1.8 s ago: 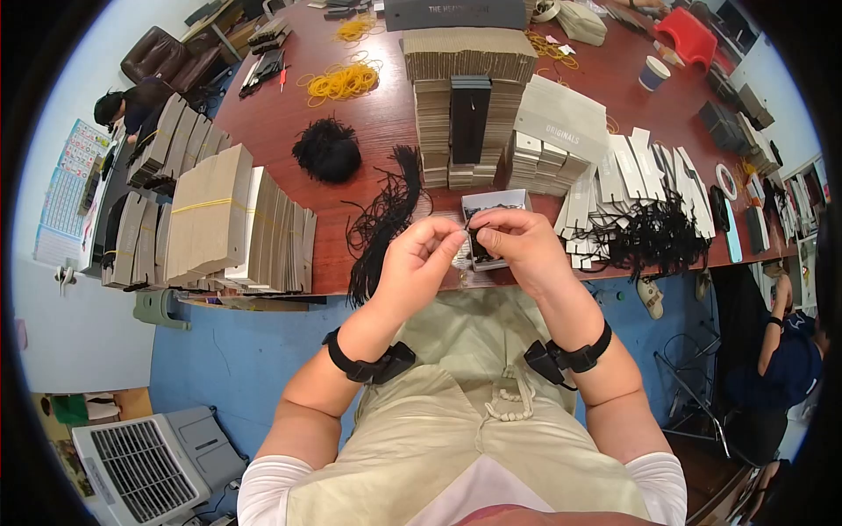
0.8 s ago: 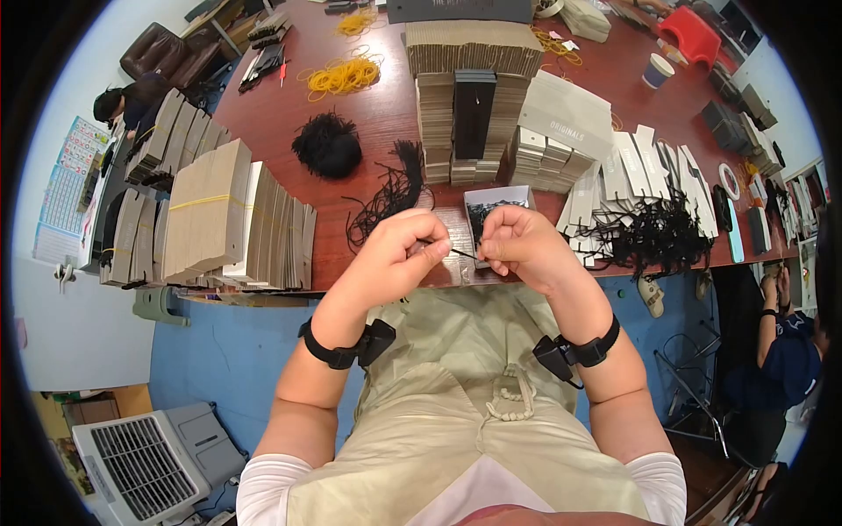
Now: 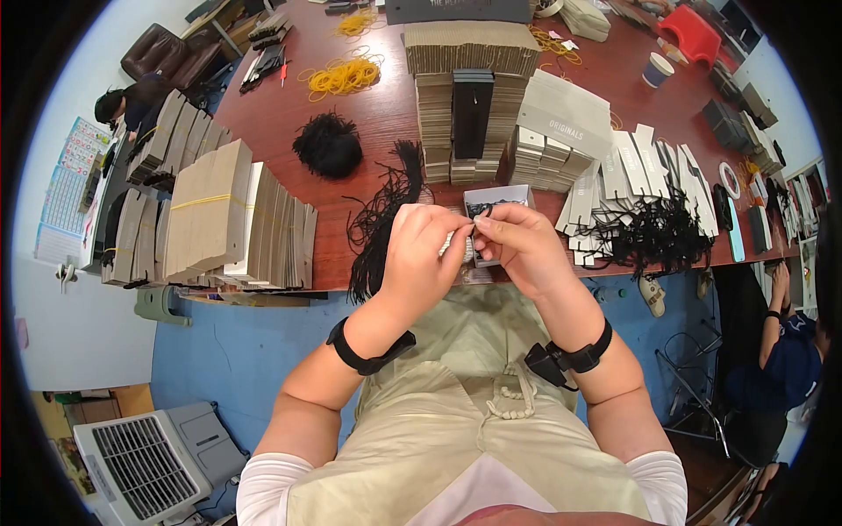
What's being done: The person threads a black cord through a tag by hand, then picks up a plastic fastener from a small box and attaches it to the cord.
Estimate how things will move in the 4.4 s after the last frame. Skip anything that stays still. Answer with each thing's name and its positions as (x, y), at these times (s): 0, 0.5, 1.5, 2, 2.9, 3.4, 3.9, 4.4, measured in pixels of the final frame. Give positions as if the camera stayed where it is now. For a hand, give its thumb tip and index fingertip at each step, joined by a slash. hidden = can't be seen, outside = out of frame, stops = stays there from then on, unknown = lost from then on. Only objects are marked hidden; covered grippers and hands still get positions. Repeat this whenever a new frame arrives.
black cord: (482, 217) (486, 215) (491, 225) (489, 209) (466, 235) (477, 233) (469, 240) (475, 233)
left hand: (462, 231)/(462, 222) (460, 237)/(465, 226) (461, 229)/(470, 228) (459, 234)/(463, 231) (452, 238)/(455, 236) (451, 222)/(465, 232) (458, 224)/(467, 236) (459, 228)/(467, 241)
right hand: (486, 220)/(480, 218) (484, 225)/(492, 223) (485, 241)/(496, 239) (485, 226)/(489, 222) (478, 242)/(472, 240) (478, 239)/(474, 228) (480, 245)/(475, 235) (481, 240)/(481, 231)

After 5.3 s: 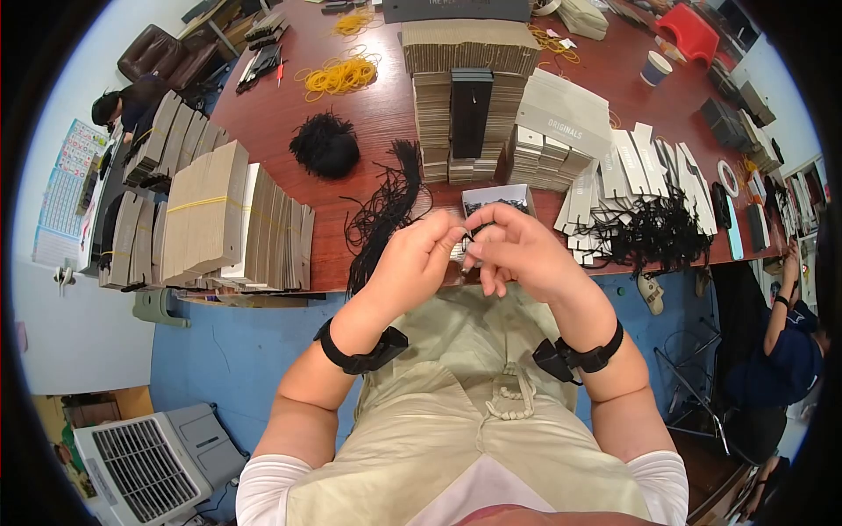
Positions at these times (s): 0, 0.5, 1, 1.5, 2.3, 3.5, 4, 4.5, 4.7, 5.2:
black cord: (471, 235) (468, 237) (464, 245) (453, 247) hidden (479, 109) (462, 115) (462, 125) (458, 126) (443, 146)
beige paper tag: hidden hidden hidden hidden (583, 145) (479, 130) (468, 111) (483, 126) stops
black paper tag: (468, 120) (468, 120) (468, 120) (468, 120) (468, 120) hidden hidden (462, 134) (459, 135) (460, 141)
left hand: (458, 231)/(458, 234) (458, 230)/(457, 239) (458, 242)/(451, 258) (441, 246)/(431, 258) (458, 229)/(466, 247) (453, 134)/(467, 139) (449, 139)/(460, 154) (446, 155)/(456, 164) (446, 158)/(454, 161) (450, 158)/(442, 160)
right hand: (475, 245)/(469, 235) (477, 240)/(474, 241) (476, 247)/(475, 249) (505, 230)/(506, 229) (571, 143)/(570, 117) (487, 148)/(493, 145) (464, 125)/(494, 110) (487, 141)/(510, 134) (481, 140)/(495, 136) (485, 151)/(504, 147)

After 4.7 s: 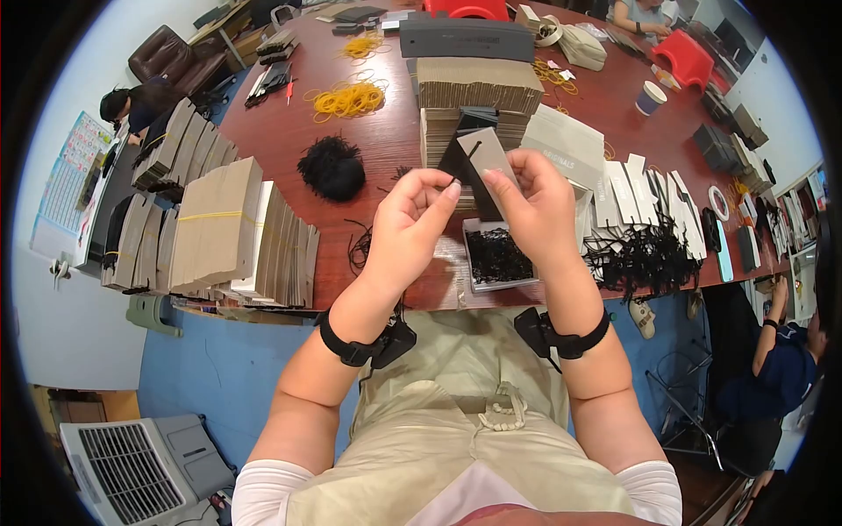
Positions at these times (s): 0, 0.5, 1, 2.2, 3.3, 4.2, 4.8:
black cord: (466, 160) (450, 178) (459, 170) (471, 162) (462, 184) (439, 199) (468, 234)
beige paper tag: (489, 160) (487, 162) (481, 170) (495, 168) (450, 217) (424, 222) (445, 277)
black paper tag: (466, 168) (466, 174) (457, 176) (462, 181) (463, 161) (424, 231) (447, 281)
left hand: (453, 190)/(460, 192) (457, 189)/(448, 191) (449, 195)/(452, 203) (456, 194)/(465, 164) (448, 203)/(461, 190) (414, 222)/(410, 213) (434, 246)/(450, 234)
right hand: (486, 174)/(498, 170) (489, 184)/(507, 181) (485, 190)/(507, 191) (513, 180)/(510, 150) (493, 140)/(499, 139) (506, 146)/(481, 139) (460, 237)/(446, 208)

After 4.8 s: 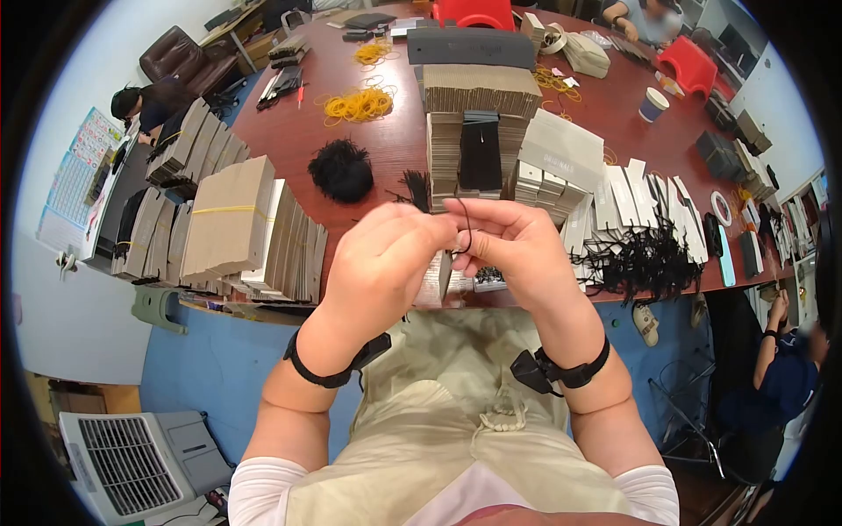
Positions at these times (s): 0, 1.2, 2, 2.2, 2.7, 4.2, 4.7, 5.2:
black cord: (467, 229) (461, 262) (495, 299) (492, 282) hidden hidden hidden hidden
beige paper tag: (445, 268) (444, 265) (475, 288) (478, 287) (667, 198) hidden hidden hidden
black cord: hidden hidden hidden hidden hidden (417, 244) (471, 273) (475, 244)
left hand: (435, 239)/(450, 227) (453, 288)/(452, 247) (470, 300)/(481, 267) (476, 297)/(488, 271) (460, 511)/(485, 499) (390, 212)/(405, 215) (474, 247)/(483, 265) (475, 251)/(487, 266)
right hand: (459, 232)/(448, 205) (474, 252)/(492, 267) (510, 302)/(535, 315) (500, 282)/(518, 286) (677, 235)/(670, 243) (452, 273)/(447, 266) (490, 251)/(480, 243) (487, 234)/(477, 238)

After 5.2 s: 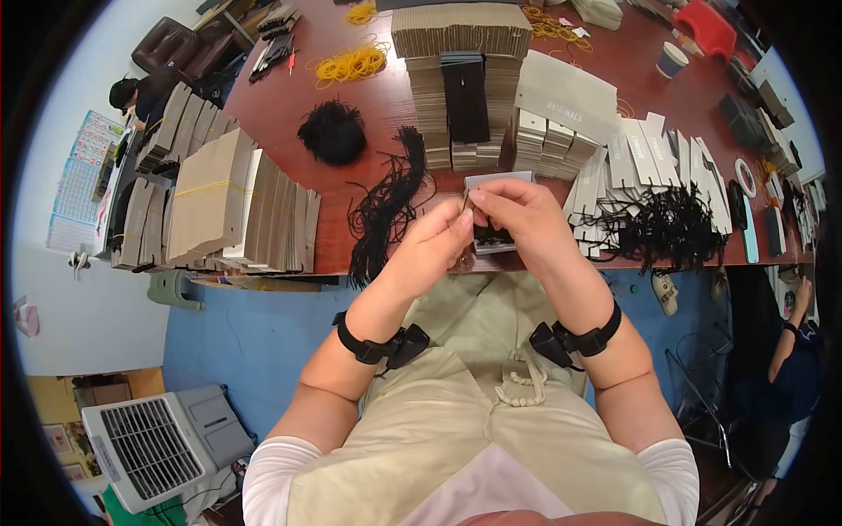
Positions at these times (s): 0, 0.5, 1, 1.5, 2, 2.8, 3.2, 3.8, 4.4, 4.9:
black cord: (466, 203) (457, 202) (461, 203) (441, 259) (444, 257) (461, 204) (473, 226) (482, 192) stops
small black fastener: hidden hidden hidden hidden (468, 193) (465, 195) (477, 226) hidden hidden hidden
left hand: (467, 210)/(482, 228) (460, 211)/(470, 229) (458, 208)/(460, 213) (451, 207)/(453, 211) (458, 213)/(460, 211) (456, 204)/(461, 208) (467, 229)/(466, 232) (458, 204)/(454, 197) (458, 222)/(461, 209) (456, 223)/(457, 221)
right hand: (478, 191)/(468, 196) (464, 196)/(456, 194) (471, 200)/(468, 199) (490, 217)/(490, 210) (496, 186)/(488, 188) (475, 196)/(466, 188) (490, 210)/(485, 207) (472, 213)/(475, 208) (478, 200)/(485, 202) (476, 206)/(483, 204)

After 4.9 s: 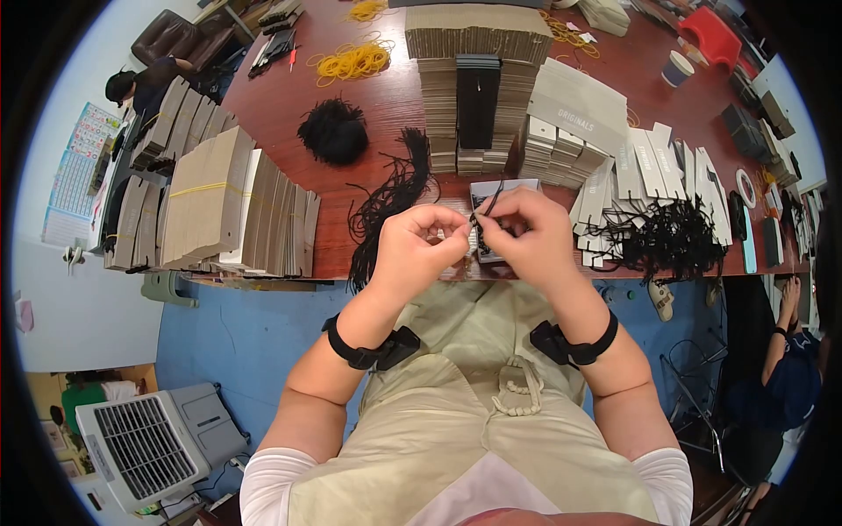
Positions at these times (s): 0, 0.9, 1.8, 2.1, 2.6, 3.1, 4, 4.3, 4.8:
black cord: (488, 204) (485, 202) (473, 230) (479, 232) (476, 235) (477, 252) (480, 150) (479, 111) (484, 99)
beige paper tag: hidden hidden hidden hidden hidden hidden (513, 117) (484, 108) (486, 114)
left hand: (464, 232)/(464, 229) (459, 223)/(468, 221) (461, 229)/(463, 232) (463, 234)/(466, 234) (465, 237)/(463, 251) (472, 240)/(481, 236) (452, 194)/(468, 211) (468, 144)/(487, 154) (460, 131)/(464, 128)
right hand: (485, 216)/(493, 214) (484, 224)/(490, 220) (488, 233)/(484, 223) (488, 236)/(487, 234) (491, 235)/(488, 232) (498, 246)/(494, 238) (531, 139)/(537, 137) (497, 128)/(509, 127) (494, 132)/(506, 132)

